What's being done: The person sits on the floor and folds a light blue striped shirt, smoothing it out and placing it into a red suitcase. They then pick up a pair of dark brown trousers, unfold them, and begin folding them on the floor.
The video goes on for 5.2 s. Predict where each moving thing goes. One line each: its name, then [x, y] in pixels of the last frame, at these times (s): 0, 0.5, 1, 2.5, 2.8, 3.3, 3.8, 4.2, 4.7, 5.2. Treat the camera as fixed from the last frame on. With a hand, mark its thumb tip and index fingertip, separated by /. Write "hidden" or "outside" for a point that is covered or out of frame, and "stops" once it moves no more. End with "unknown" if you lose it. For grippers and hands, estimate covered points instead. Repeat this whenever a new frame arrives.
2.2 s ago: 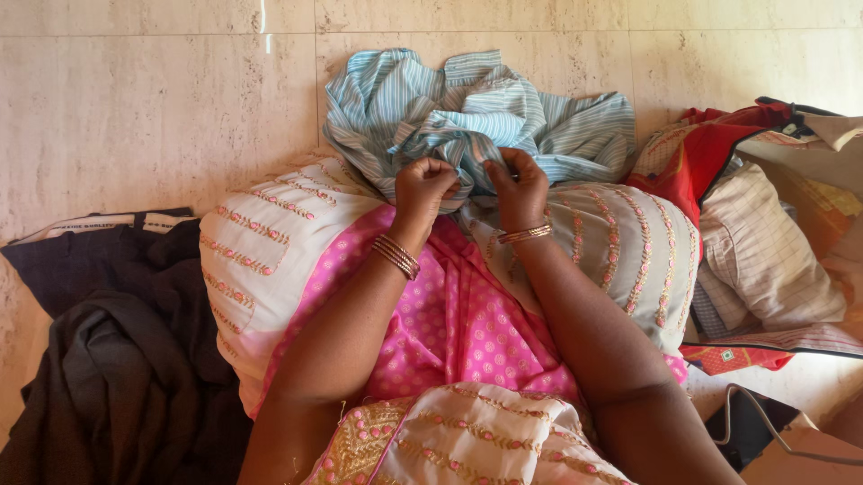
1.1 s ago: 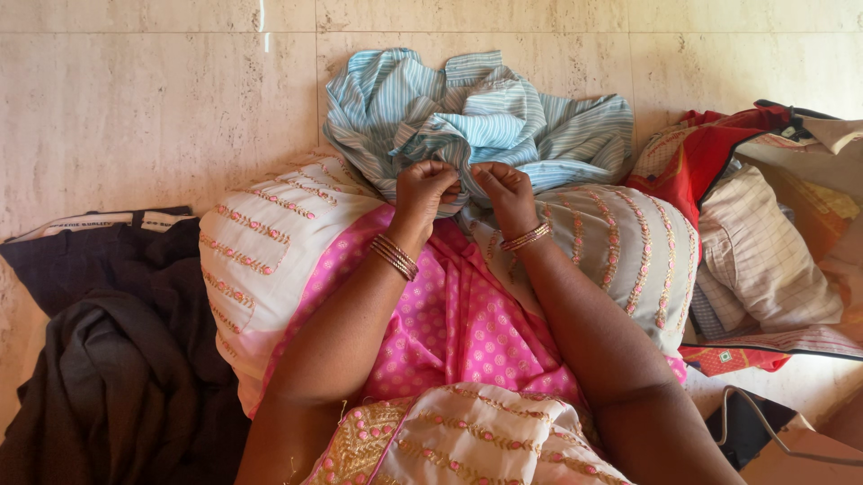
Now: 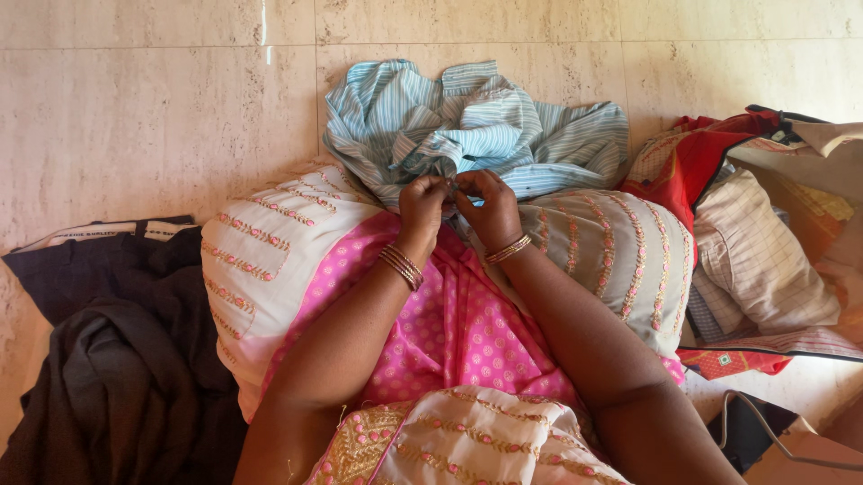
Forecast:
light blue striped shirt: [465, 133] [465, 136] [469, 138] [428, 165] [428, 154] [426, 149] [470, 151] [451, 149] [450, 146] [453, 140]
left hand: [448, 181]/[452, 186] [451, 182]/[456, 187] [449, 189]/[454, 193] [330, 131]/[336, 131] [368, 138]/[376, 141] [501, 232]/[493, 208] [442, 217]/[440, 212] [444, 228]/[437, 211] [463, 263]/[449, 262] [440, 189]/[436, 190]
right hand: [457, 195]/[460, 181] [460, 191]/[464, 185] [462, 190]/[461, 187] [464, 263]/[445, 223] [467, 260]/[449, 206] [512, 173]/[501, 170] [601, 136]/[573, 106] [498, 168]/[502, 149] [486, 169]/[490, 158] [474, 181]/[475, 171]

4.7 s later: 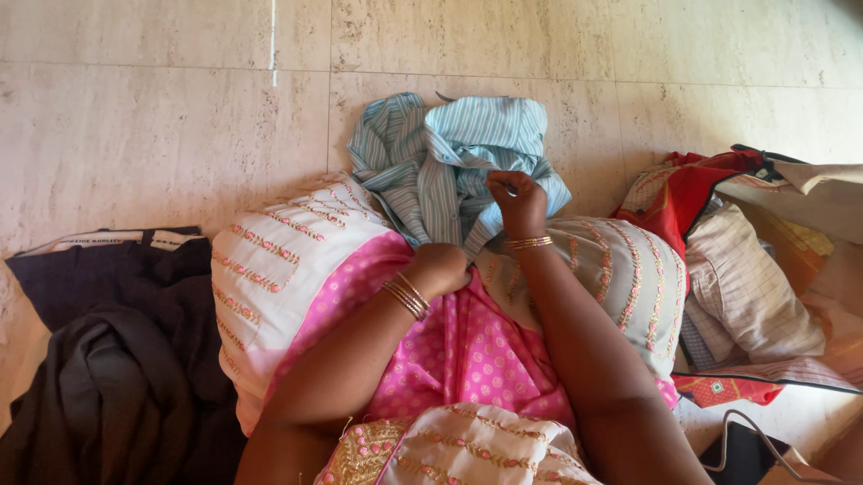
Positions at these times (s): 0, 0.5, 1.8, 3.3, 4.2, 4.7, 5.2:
left hand: [464, 274]/[451, 273] [445, 202]/[441, 203] [456, 198]/[454, 205] [453, 200]/[453, 207] [442, 202]/[449, 200] [434, 182]/[439, 185] [412, 173]/[415, 179]
right hand: [489, 185]/[493, 175] [477, 196]/[478, 188] [467, 197]/[470, 193] [461, 208]/[464, 199] [452, 208]/[456, 198] [480, 187]/[479, 181] [454, 210]/[461, 195]

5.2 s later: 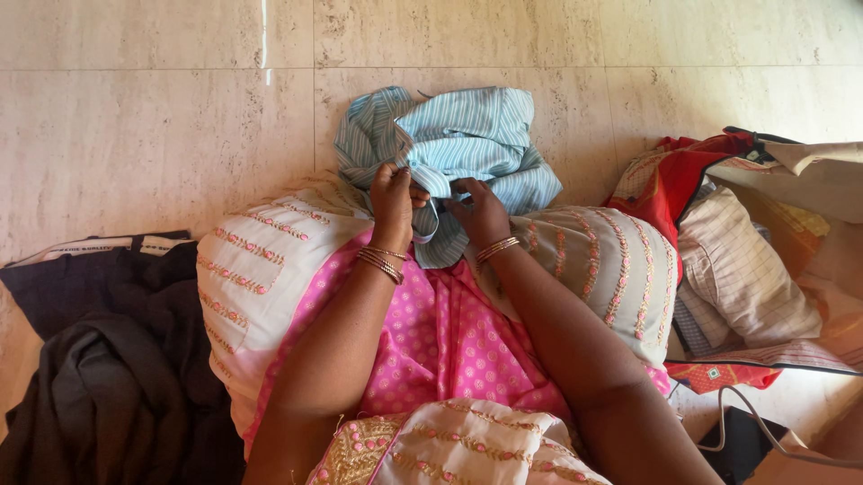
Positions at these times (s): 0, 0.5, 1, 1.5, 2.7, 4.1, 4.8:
left hand: [406, 167]/[409, 173] [406, 166]/[411, 167] [402, 160]/[405, 160] [438, 182]/[440, 184] [461, 194]/[460, 188] [449, 187]/[450, 190] [448, 193]/[452, 191]
right hand: [449, 204]/[456, 189] [475, 182]/[469, 182] [436, 222]/[449, 181] [479, 188]/[475, 170] [474, 192]/[472, 183] [465, 200]/[464, 189] [458, 201]/[462, 194]

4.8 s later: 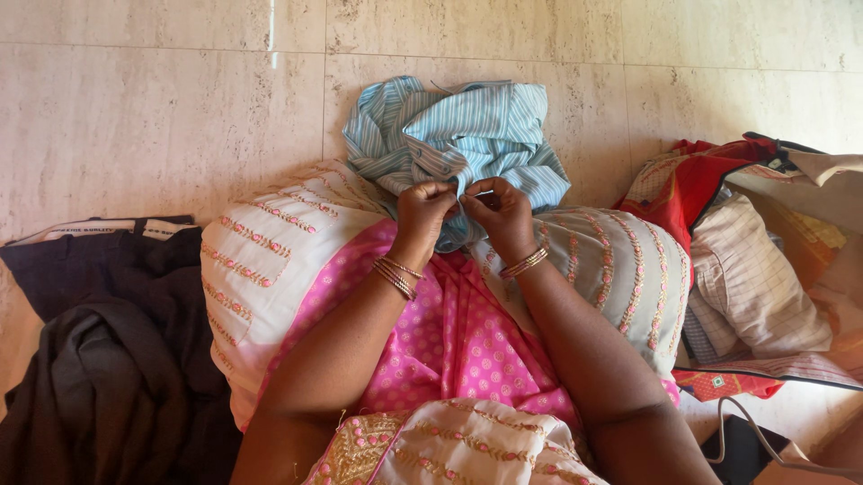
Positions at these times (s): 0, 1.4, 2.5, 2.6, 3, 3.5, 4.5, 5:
left hand: [455, 192]/[459, 189] [443, 187]/[448, 195] [440, 156]/[441, 157] [463, 183]/[457, 179] [470, 196]/[464, 193] [457, 182]/[446, 188] [449, 176]/[446, 180] [460, 185]/[457, 183]
right hand: [465, 201]/[469, 193] [454, 199]/[457, 192] [480, 183]/[472, 174] [488, 177]/[477, 171] [499, 161]/[477, 173] [503, 162]/[489, 177] [452, 208]/[479, 155] [458, 208]/[475, 155]

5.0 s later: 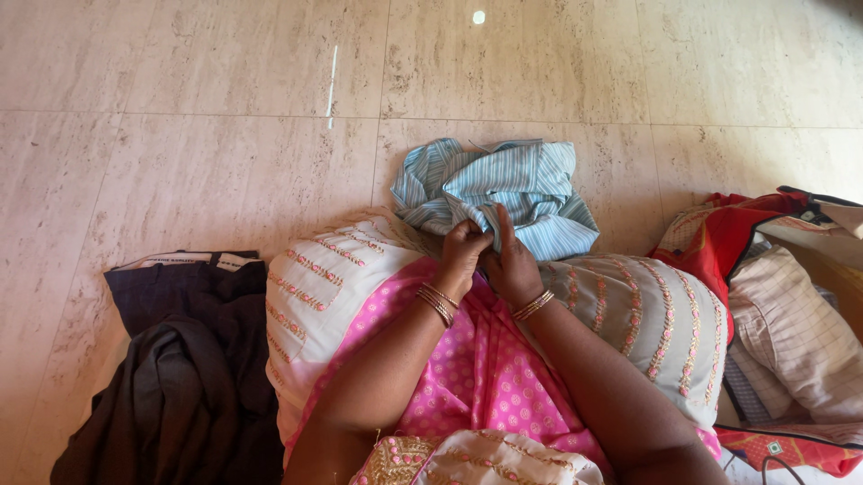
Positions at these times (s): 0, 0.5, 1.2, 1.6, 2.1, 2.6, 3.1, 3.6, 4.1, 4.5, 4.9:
right hand: [489, 253]/[504, 206] [491, 245]/[503, 206] [520, 227]/[523, 219] [549, 218]/[537, 223] [541, 229]/[536, 212] [512, 242]/[502, 217] [506, 237]/[509, 237] [500, 248]/[499, 241] [553, 205]/[556, 208] [523, 217]/[512, 227] [506, 239]/[502, 229]

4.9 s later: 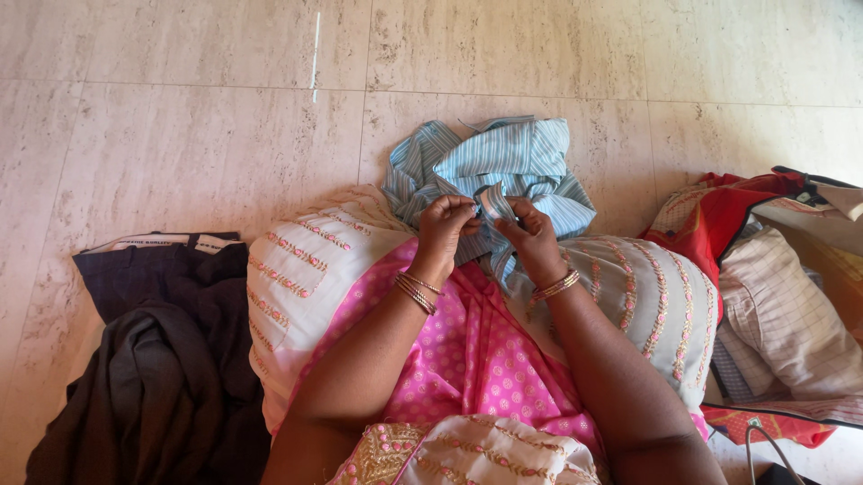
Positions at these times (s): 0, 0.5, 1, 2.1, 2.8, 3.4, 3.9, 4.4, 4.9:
left hand: [470, 205]/[472, 203] [480, 213]/[480, 211] [480, 213]/[479, 214] [478, 217]/[480, 213] [478, 221]/[480, 219] [473, 219]/[475, 217] [467, 222]/[469, 212] [470, 226]/[467, 210] [514, 288]/[530, 280]
right hand: [499, 222]/[496, 211] [513, 204]/[528, 212] [493, 223]/[495, 213] [492, 224]/[492, 221] [481, 232]/[487, 220] [478, 232]/[483, 220] [477, 233]/[483, 222] [481, 226]/[479, 220] [548, 186]/[548, 178]

